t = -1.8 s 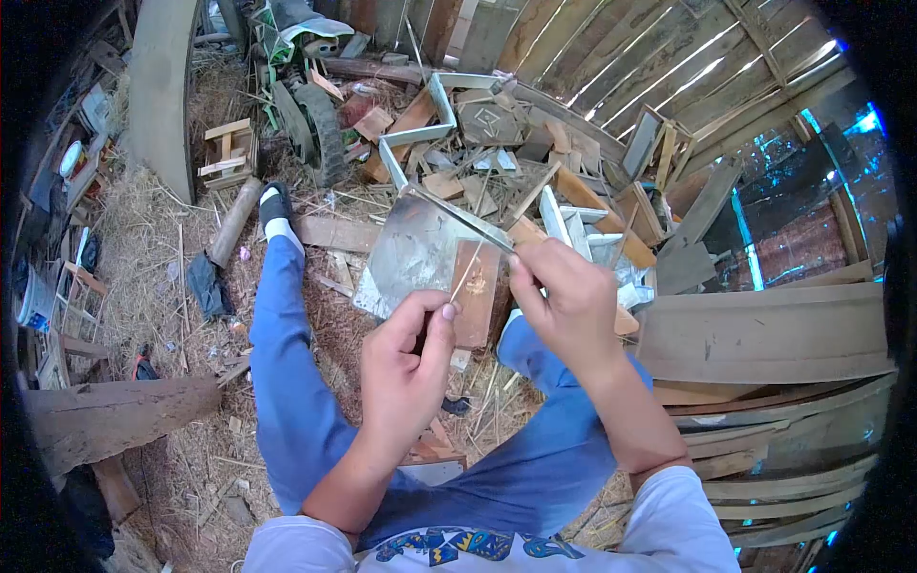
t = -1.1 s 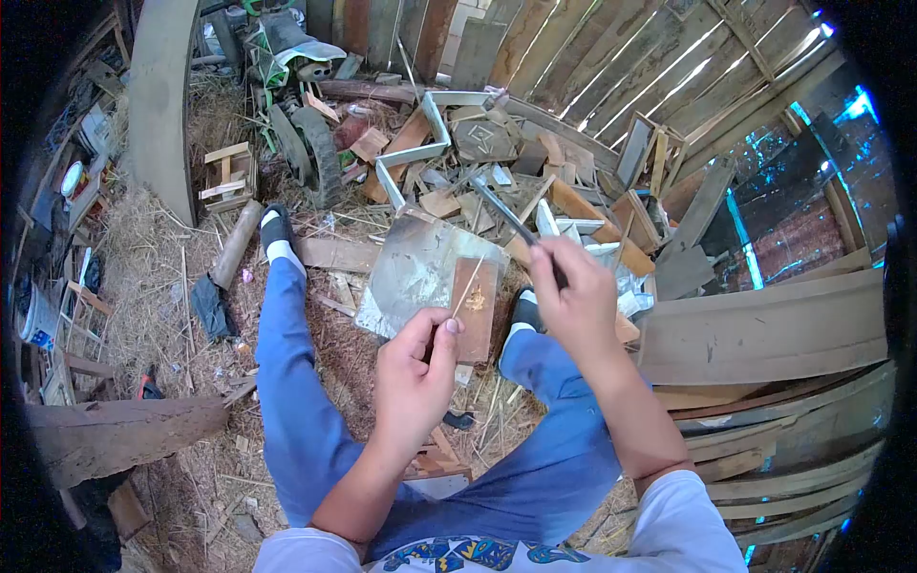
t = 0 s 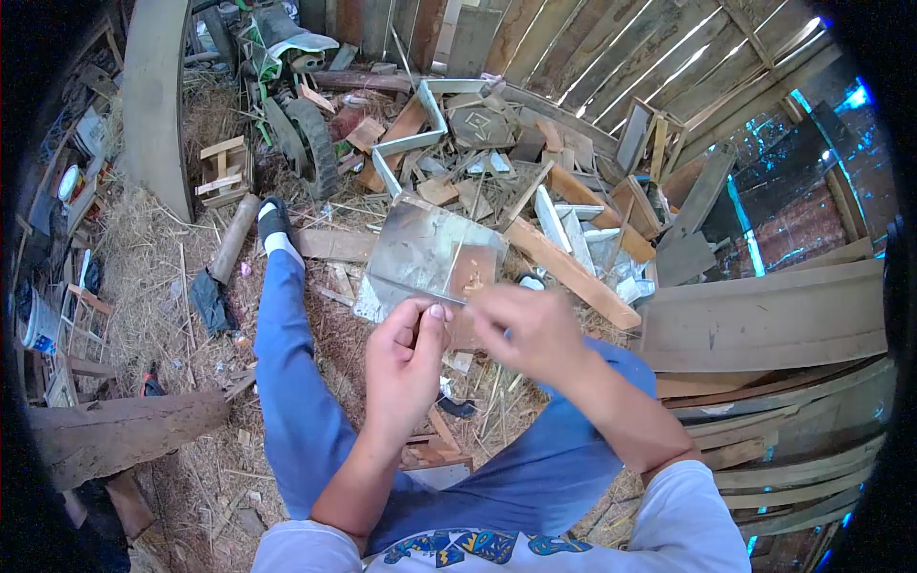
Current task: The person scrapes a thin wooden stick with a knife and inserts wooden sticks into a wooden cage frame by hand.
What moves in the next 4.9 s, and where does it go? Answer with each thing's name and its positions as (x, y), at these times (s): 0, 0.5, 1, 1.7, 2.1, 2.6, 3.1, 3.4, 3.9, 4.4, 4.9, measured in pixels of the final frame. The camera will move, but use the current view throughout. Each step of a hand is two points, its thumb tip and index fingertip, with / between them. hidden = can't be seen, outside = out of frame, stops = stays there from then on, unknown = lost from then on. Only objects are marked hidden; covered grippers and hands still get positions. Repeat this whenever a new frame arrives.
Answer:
black-handled knife: (444, 299) (513, 204) (476, 228) (434, 308) (440, 312) (438, 312) (442, 309) (445, 307) (446, 321) (447, 321) (441, 312)
thin wooden stick: (450, 275) (485, 284) (473, 302) hidden hidden hidden hidden hidden hidden hidden hidden
left hand: (438, 304)/(449, 313) (467, 319)/(470, 327) (465, 314)/(465, 322) (438, 316)/(447, 306) (439, 320)/(450, 308) (442, 319)/(457, 303) (432, 343)/(447, 348) (428, 315)/(440, 314) (439, 326)/(453, 313) (444, 327)/(456, 317) (379, 369)/(398, 363)
right hand: (484, 301)/(484, 296) (506, 239)/(498, 237) (481, 280)/(479, 286) (464, 317)/(468, 302) (464, 320)/(472, 301) (464, 323)/(477, 305) (560, 211)/(558, 215) (465, 321)/(481, 302) (469, 333)/(489, 315) (469, 332)/(487, 312) (539, 217)/(540, 223)

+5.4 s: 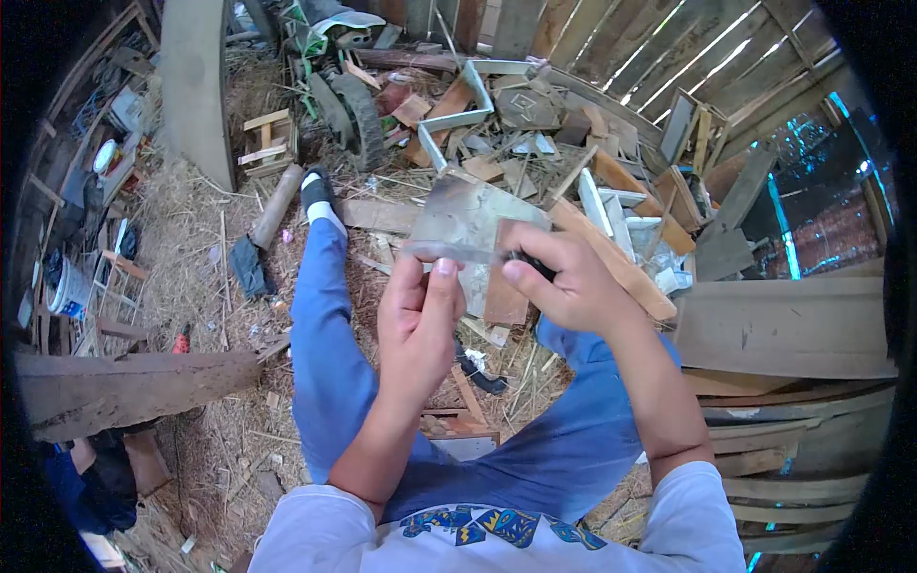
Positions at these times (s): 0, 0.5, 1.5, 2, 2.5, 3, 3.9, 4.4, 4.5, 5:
black-handled knife: (480, 258) (458, 268) (479, 228) (488, 211) (534, 169) (520, 170) (479, 239) (481, 232) (505, 196) (505, 195)
thin wooden stick: hidden hidden (453, 265) (474, 255) (494, 230) (495, 223) (486, 225) (487, 225) (485, 224) (480, 223)
left hand: (448, 262)/(454, 264) (449, 277)/(464, 271) (470, 262)/(475, 261) (476, 260)/(478, 267) (480, 260)/(481, 268) (473, 259)/(478, 265) (472, 265)/(476, 263) (469, 263)/(475, 265) (470, 265)/(473, 264) (463, 264)/(467, 263)
right hand: (502, 268)/(510, 263) (480, 279)/(499, 266) (518, 209)/(516, 230) (487, 245)/(493, 247) (514, 194)/(517, 201) (541, 203)/(544, 210) (510, 247)/(521, 262) (504, 252)/(515, 256) (521, 231)/(530, 237) (518, 231)/(530, 240)

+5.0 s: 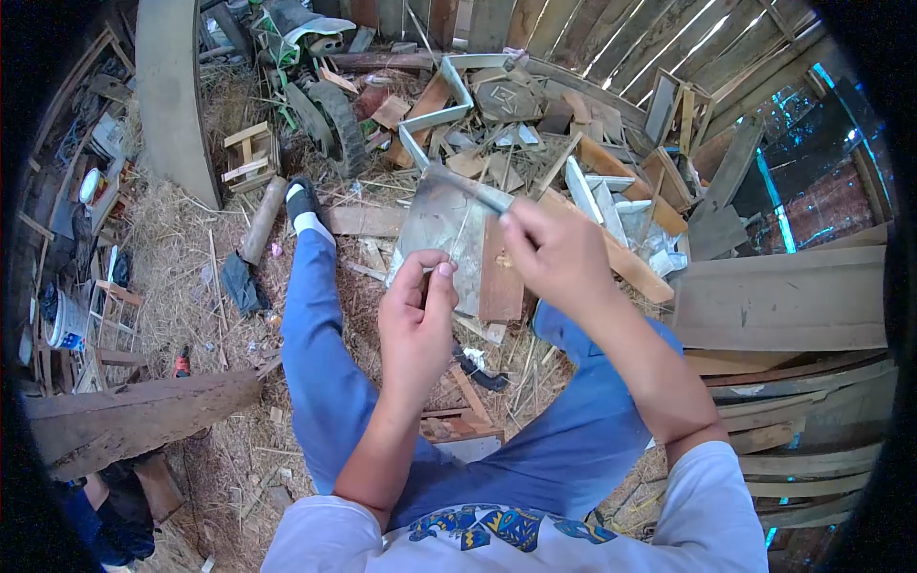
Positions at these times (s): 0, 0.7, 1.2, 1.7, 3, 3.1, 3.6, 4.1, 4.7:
black-handled knife: (487, 195) (476, 208) (473, 227) (485, 181) (500, 184) (518, 169) (499, 189) (479, 212) (461, 251)
thin wooden stick: (463, 226) (472, 230) (469, 222) (481, 251) (487, 250) (497, 241) (473, 240) (465, 241) (463, 232)
left hand: (449, 270)/(453, 268) (456, 266)/(462, 268) (454, 265)/(460, 263) (478, 269)/(484, 275) (475, 275)/(478, 287) (478, 275)/(480, 288) (452, 274)/(452, 280) (448, 271)/(450, 278) (444, 266)/(443, 271)
right hand: (503, 231)/(516, 239) (498, 238)/(506, 249) (492, 254)/(505, 264) (490, 221)/(497, 228) (499, 224)/(503, 235) (512, 210)/(517, 223) (529, 217)/(527, 230) (498, 239)/(509, 251) (487, 264)/(498, 274)

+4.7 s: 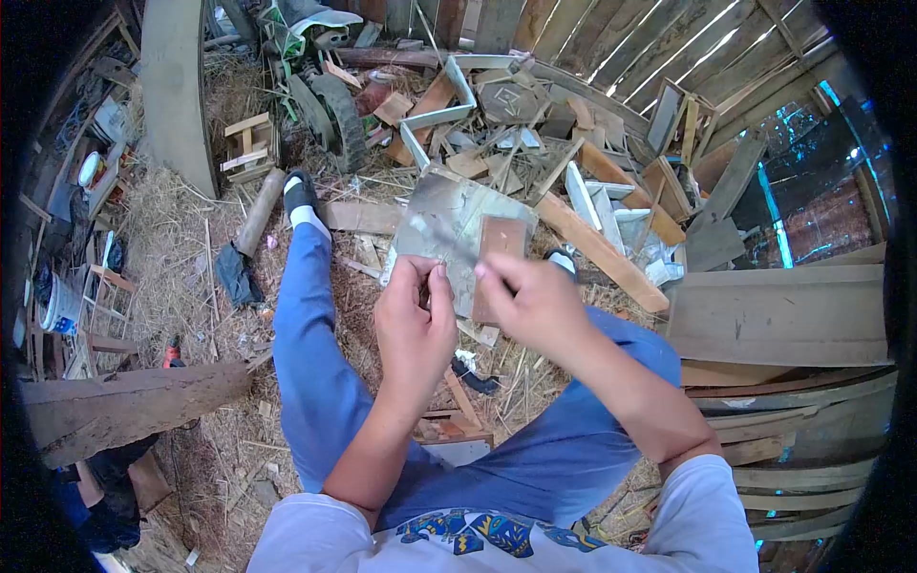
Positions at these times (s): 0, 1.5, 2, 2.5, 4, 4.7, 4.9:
black-handled knife: (458, 252) (447, 261) (447, 261) (522, 177) (530, 182) (520, 187) (494, 203)
thin wooden stick: (461, 233) (464, 238) (468, 238) (462, 253) (477, 245) (464, 243) (463, 243)
left hand: (439, 267)/(438, 272) (448, 274)/(448, 276) (451, 274)/(451, 274) (431, 258)/(432, 252) (413, 257)/(415, 245) (432, 266)/(431, 265) (436, 265)/(432, 262)
right hand: (484, 267)/(495, 278) (468, 282)/(482, 285) (477, 275)/(489, 280) (525, 222)/(519, 242) (518, 236)/(519, 238) (536, 226)/(538, 226) (516, 239)/(518, 240)

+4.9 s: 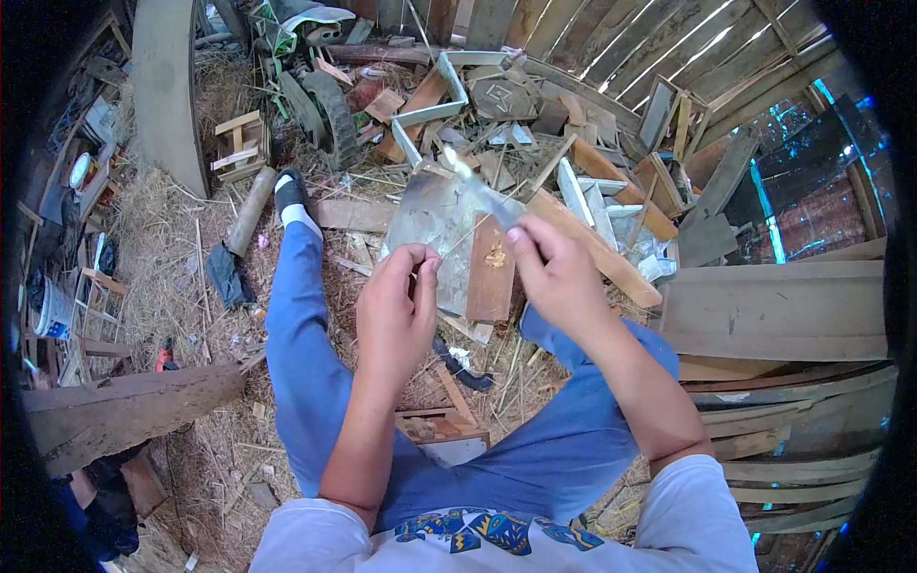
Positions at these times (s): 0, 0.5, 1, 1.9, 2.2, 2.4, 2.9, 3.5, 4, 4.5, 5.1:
black-handled knife: (490, 201) (480, 211) (480, 215) (493, 217) (476, 240) (506, 203) (488, 219) (464, 241) (476, 218) (481, 218) (458, 250)
thin wooden stick: (458, 241) (464, 244) (466, 247) (462, 250) (462, 250) (462, 248) (455, 222) (465, 220) (458, 221) (446, 219) (457, 222)
left hand: (432, 264)/(428, 260) (436, 265)/(433, 263) (440, 267)/(437, 265) (437, 265)/(435, 264) (437, 263)/(435, 263) (437, 265)/(435, 266) (431, 260)/(434, 267) (444, 267)/(456, 270) (438, 267)/(449, 268) (429, 263)/(443, 269) (436, 263)/(454, 272)
right hand: (513, 237)/(514, 237) (514, 235)/(515, 240) (505, 243)/(509, 256) (507, 249)/(513, 254) (496, 263)/(499, 269) (516, 237)/(521, 243) (525, 220)/(521, 213) (495, 255)/(496, 243) (503, 238)/(506, 226) (506, 238)/(510, 228) (488, 261)/(489, 248)

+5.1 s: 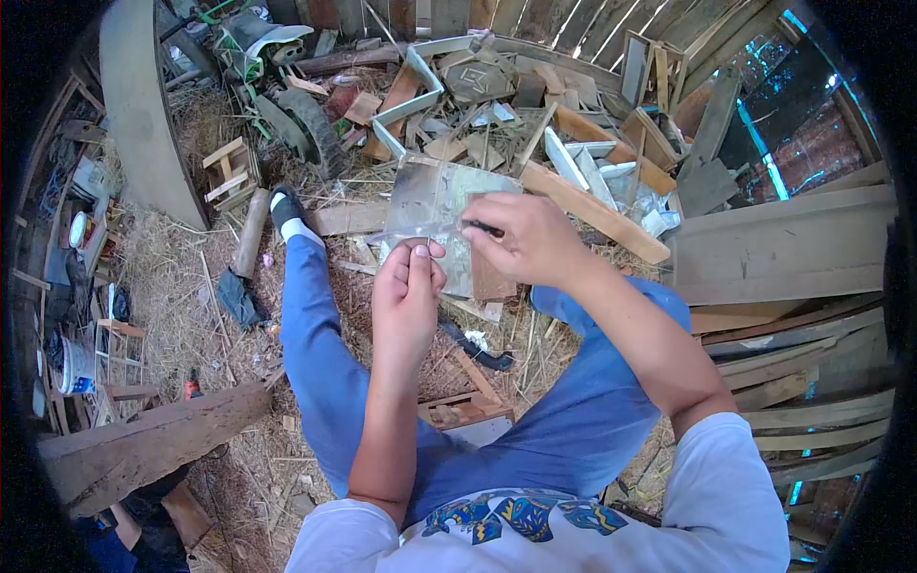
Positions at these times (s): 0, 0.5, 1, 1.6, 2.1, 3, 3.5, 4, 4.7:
black-handled knife: (441, 229) (432, 228) (437, 221) (439, 224) (454, 207) (445, 225) (462, 202) (508, 181) (476, 237)
thin wooden stick: (434, 202) (430, 198) (436, 200) (444, 200) (449, 200) (441, 196) (432, 196) (405, 199) (371, 254)
left hand: (421, 245)/(440, 251) (425, 242)/(442, 250) (428, 245)/(443, 260) (433, 248)/(442, 261) (439, 252)/(445, 265) (434, 246)/(444, 252) (427, 246)/(439, 252) (411, 240)/(419, 242) (365, 277)/(370, 280)
right hand: (471, 235)/(472, 222) (466, 235)/(467, 221) (464, 229)/(465, 216) (468, 228)/(470, 216) (482, 218)/(482, 206) (477, 232)/(480, 221) (486, 211)/(489, 200) (522, 193)/(526, 194) (499, 242)/(494, 234)

